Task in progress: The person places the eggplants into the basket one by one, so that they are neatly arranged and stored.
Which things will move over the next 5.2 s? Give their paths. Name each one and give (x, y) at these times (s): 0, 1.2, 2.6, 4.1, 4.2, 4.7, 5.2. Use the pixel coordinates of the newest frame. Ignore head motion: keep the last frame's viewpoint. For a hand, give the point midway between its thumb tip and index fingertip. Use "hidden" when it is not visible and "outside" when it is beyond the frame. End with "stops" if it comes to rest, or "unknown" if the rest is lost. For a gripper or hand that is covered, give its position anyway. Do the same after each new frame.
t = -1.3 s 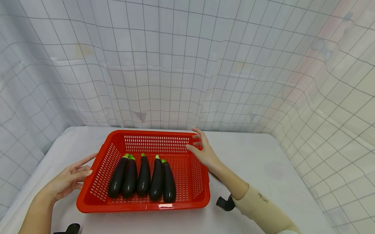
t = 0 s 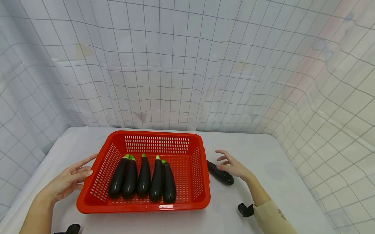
dark purple eggplant with green stem: (220, 174) (219, 173) (214, 149) (180, 164) (180, 164) (181, 166) hidden
right hand: (210, 159) (209, 166) (209, 141) (170, 166) (170, 168) (171, 172) unknown

